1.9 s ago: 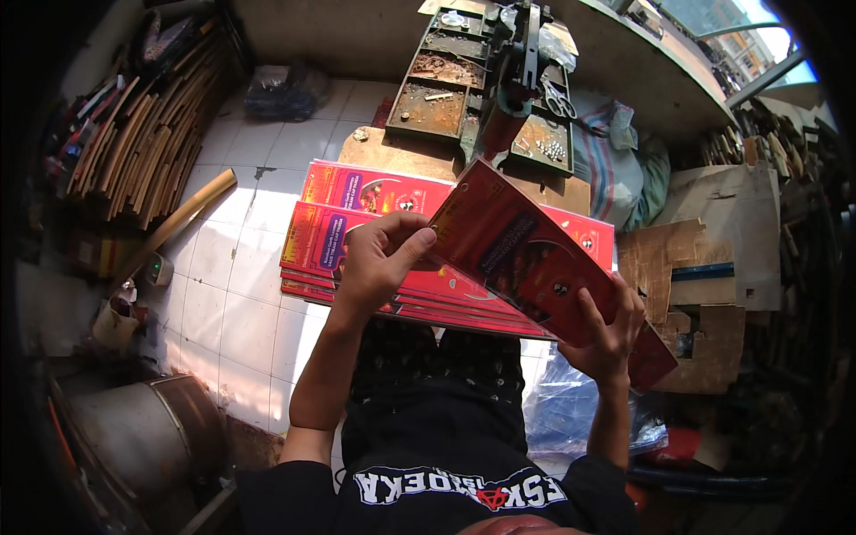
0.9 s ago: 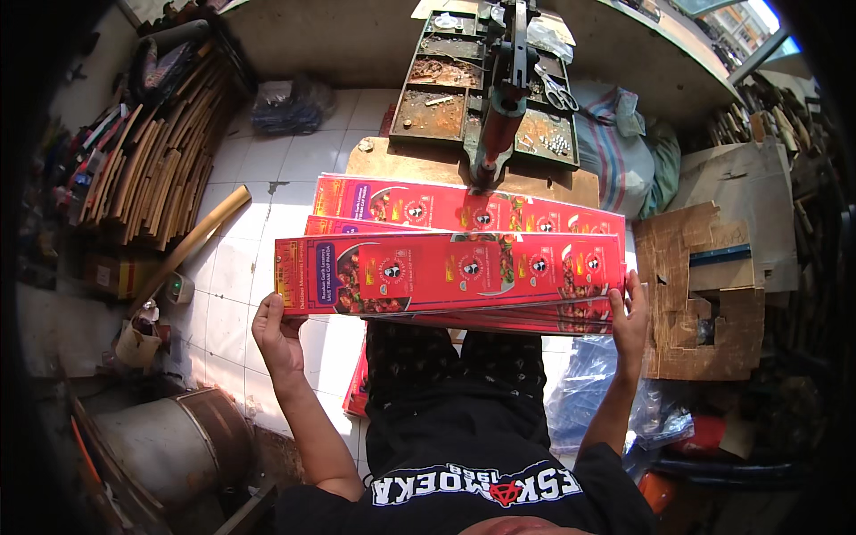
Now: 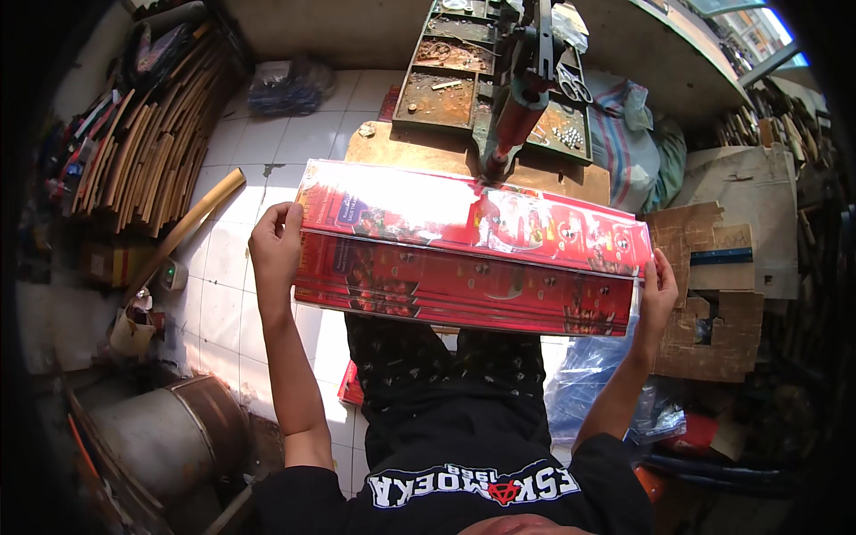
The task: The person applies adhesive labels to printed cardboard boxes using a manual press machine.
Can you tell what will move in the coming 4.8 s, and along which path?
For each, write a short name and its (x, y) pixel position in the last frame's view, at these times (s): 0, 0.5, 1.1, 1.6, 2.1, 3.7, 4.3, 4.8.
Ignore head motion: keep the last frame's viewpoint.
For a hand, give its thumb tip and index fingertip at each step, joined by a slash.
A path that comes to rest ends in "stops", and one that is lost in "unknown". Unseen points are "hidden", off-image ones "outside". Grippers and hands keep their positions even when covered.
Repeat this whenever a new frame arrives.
red printed cardboard strip: (465, 277) (468, 271) (469, 282) (467, 285) (466, 283) (466, 295) (463, 294) (464, 285)
left hand: (295, 205)/(296, 208) (307, 226)/(289, 225) (303, 255)/(301, 237) (327, 241)/(310, 209) (322, 227)/(308, 205) (319, 236)/(306, 219) (318, 236)/(301, 211) (314, 229)/(304, 209)
right hand: (649, 261)/(654, 249) (629, 286)/(638, 275) (625, 304)/(631, 287) (636, 286)/(656, 268) (636, 272)/(641, 259) (626, 286)/(636, 268) (627, 286)/(636, 268) (628, 275)/(635, 258)

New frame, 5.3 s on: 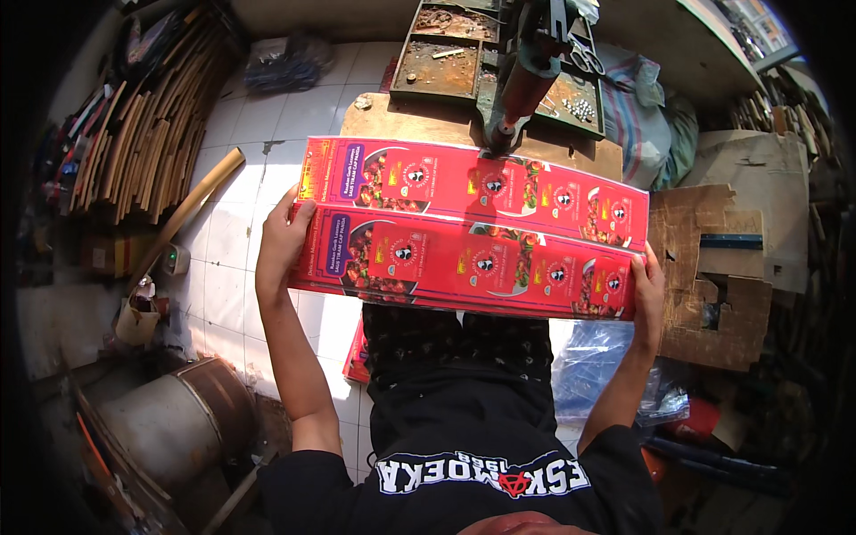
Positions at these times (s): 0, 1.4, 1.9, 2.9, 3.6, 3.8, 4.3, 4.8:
left hand: (311, 200)/(307, 183) (424, 107)/(423, 97) (419, 107)/(419, 99) (424, 104)/(425, 96) (429, 106)/(430, 97) (427, 106)/(429, 99) (427, 103)/(428, 96) (364, 106)/(365, 87)
right hand: (637, 255)/(639, 238) (566, 102)/(574, 103) (565, 100)/(571, 103) (551, 119)/(545, 127) (521, 125)/(523, 130) (521, 125)/(521, 128) (639, 173)/(629, 170) (666, 280)/(662, 272)

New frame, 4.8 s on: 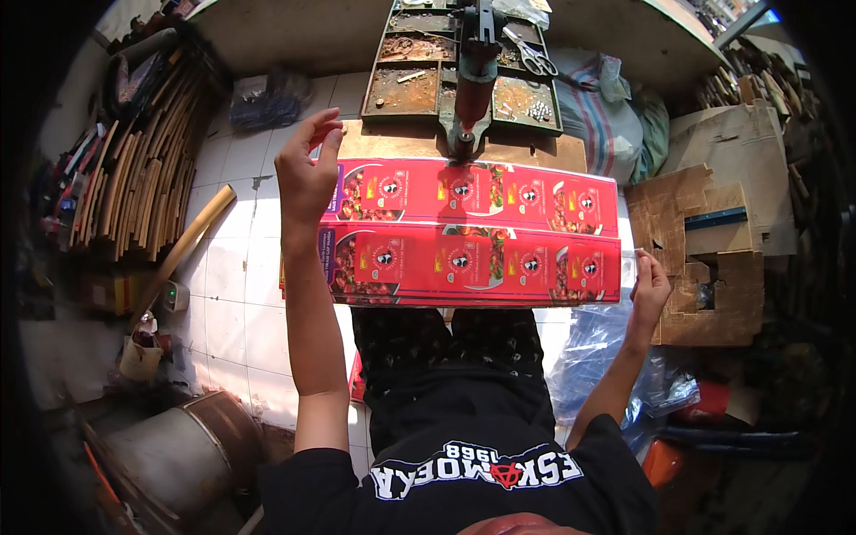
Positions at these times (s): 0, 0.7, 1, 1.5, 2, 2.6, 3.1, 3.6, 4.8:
red printed cardboard strip: (452, 261) (448, 259) (451, 262) (452, 274) (449, 292) (518, 287) (516, 265) stops
left hand: (332, 134)/(332, 117) (286, 251)/(272, 247) (280, 256)/(270, 248) (241, 294)/(226, 241) (317, 260)/(294, 220) (451, 193)/(444, 167) (437, 170)/(432, 154) (437, 166)/(434, 153) (435, 166)/(446, 160)
right hand: (642, 258)/(638, 251) (609, 264)/(624, 261) (619, 263)/(624, 261) (713, 307)/(690, 307) (664, 299)/(651, 312) (570, 314)/(567, 333) (568, 282)/(572, 303) stops

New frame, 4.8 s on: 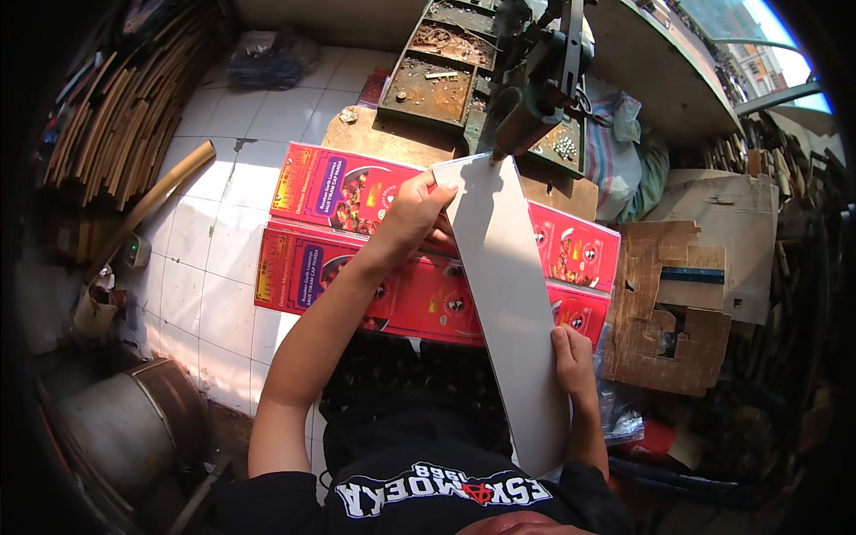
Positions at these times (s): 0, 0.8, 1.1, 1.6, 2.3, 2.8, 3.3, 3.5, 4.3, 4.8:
red printed cardboard strip: (514, 300) (515, 301) (517, 307) (455, 312) (452, 311) (450, 311) (454, 312) (455, 313) (483, 319) (528, 314)
left hand: (454, 186)/(464, 179) (455, 187)/(465, 179) (454, 188)/(466, 188) (386, 197)/(418, 198) (385, 198)/(418, 198) (386, 198)/(417, 200) (388, 200)/(421, 198) (389, 199)/(420, 198) (402, 192)/(431, 192) (489, 204)/(490, 197)
right hand: (558, 326)/(557, 345) (558, 327)/(555, 348) (560, 337)/(558, 357) (566, 322)/(558, 309) (541, 194)/(520, 199) (520, 167)/(514, 163) (498, 159)/(499, 152) (497, 161)/(496, 153) (520, 356)/(511, 311) (549, 345)/(572, 299)

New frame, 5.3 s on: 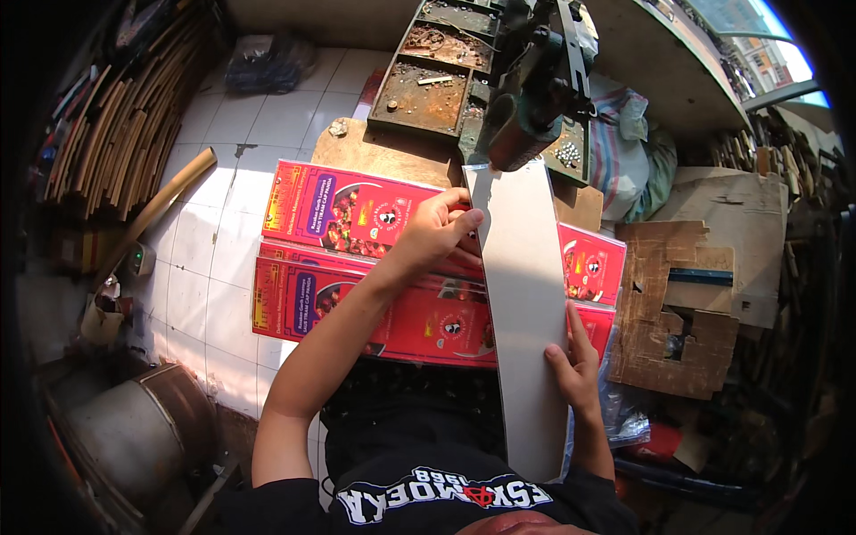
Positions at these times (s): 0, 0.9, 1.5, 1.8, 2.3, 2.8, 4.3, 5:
red printed cardboard strip: (528, 308) (533, 308) (530, 308) (530, 310) (532, 329) (552, 333) (455, 234) (455, 234)
left hand: (482, 211)/(486, 206) (482, 212)/(482, 205) (482, 209)/(483, 210) (480, 207)/(480, 208) (489, 228)/(498, 227) (412, 234)/(462, 245) (314, 358)/(317, 333) (258, 308)/(251, 285)
right hand: (551, 347)/(571, 302) (554, 347)/(570, 302) (552, 343)/(570, 300) (551, 344)/(571, 300) (580, 395)/(511, 362) (566, 408)/(595, 372) (479, 299)/(481, 248) (583, 332)/(615, 316)

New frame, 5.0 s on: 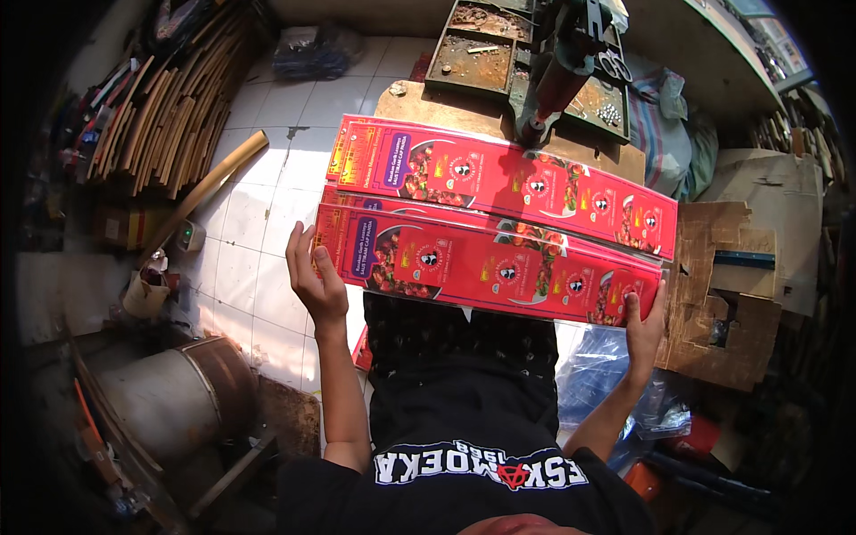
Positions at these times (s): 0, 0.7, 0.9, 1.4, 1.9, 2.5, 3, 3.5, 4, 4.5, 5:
left hand: (317, 246)/(311, 227) (336, 209)/(309, 195) (351, 191)/(321, 175) (341, 171)/(328, 169) (339, 167)/(326, 165) (341, 207)/(325, 188) (342, 208)/(322, 182) (339, 203)/(320, 182) (339, 203)/(320, 181) (341, 198)/(313, 182) (333, 185)/(314, 172)
right hand: (633, 291)/(664, 280) (642, 273)/(668, 261) (644, 265)/(677, 258) (650, 270)/(663, 263) (650, 269)/(659, 265) (647, 288)/(660, 269) (646, 300)/(663, 281) (648, 285)/(664, 266) (646, 283)/(661, 263) (646, 281)/(665, 264) (642, 290)/(662, 275)

